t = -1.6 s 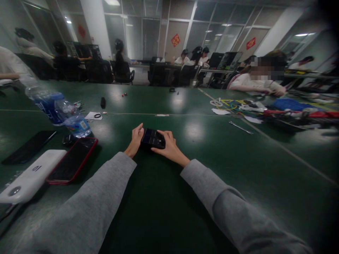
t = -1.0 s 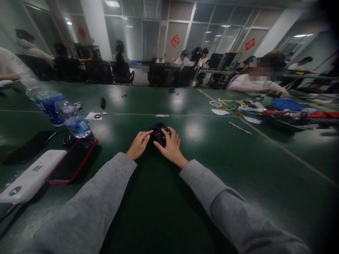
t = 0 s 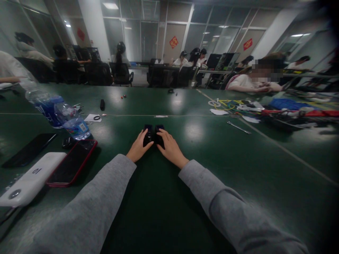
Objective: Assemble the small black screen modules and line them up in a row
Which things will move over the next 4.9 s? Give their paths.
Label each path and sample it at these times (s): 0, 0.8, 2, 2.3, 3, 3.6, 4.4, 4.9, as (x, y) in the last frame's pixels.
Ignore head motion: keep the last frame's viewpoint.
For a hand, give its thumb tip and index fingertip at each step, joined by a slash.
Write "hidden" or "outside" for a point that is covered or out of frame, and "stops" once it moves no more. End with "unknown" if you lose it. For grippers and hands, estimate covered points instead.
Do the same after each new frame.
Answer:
black module cover: (148, 135) (135, 126) (140, 133) stops
left hand: (153, 143)/(148, 129) (141, 133)/(131, 121) (150, 143)/(148, 133) (149, 143)/(149, 133) (149, 143)/(149, 135) (148, 142)/(147, 132) (147, 142)/(144, 130) (131, 129)/(133, 123)
right hand: (159, 145)/(157, 134) (156, 141)/(158, 126) (159, 141)/(159, 133) (159, 141)/(157, 133) (162, 139)/(157, 131) (170, 134)/(171, 128) stops

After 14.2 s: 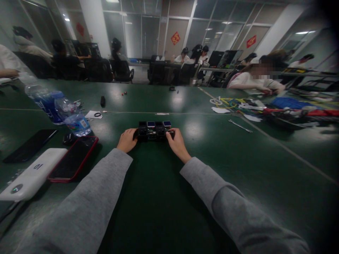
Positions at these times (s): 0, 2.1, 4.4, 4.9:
right hand: (168, 133)/(170, 131) (271, 167)/(272, 145) unknown

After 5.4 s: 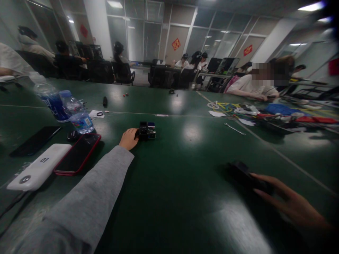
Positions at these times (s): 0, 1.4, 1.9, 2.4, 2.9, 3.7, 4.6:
circuit board with white-edged screen: (151, 131) (155, 129) (156, 130) (156, 129) (155, 129) (155, 129) (192, 150)
black module with dark blue screen: (247, 178) (140, 166) stops
right hand: (247, 186)/(241, 171) (155, 141)/(155, 132) (155, 142)/(155, 133) (155, 142)/(155, 133) (157, 141)/(155, 133) (156, 140)/(156, 134) (195, 156)/(194, 146)

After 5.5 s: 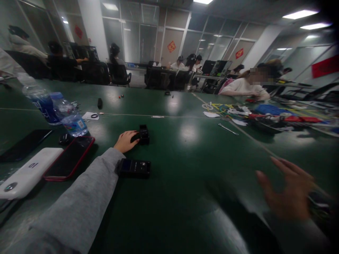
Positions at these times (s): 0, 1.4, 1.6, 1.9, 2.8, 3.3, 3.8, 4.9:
black module with dark blue screen: hidden hidden hidden hidden (157, 138) (148, 135) stops

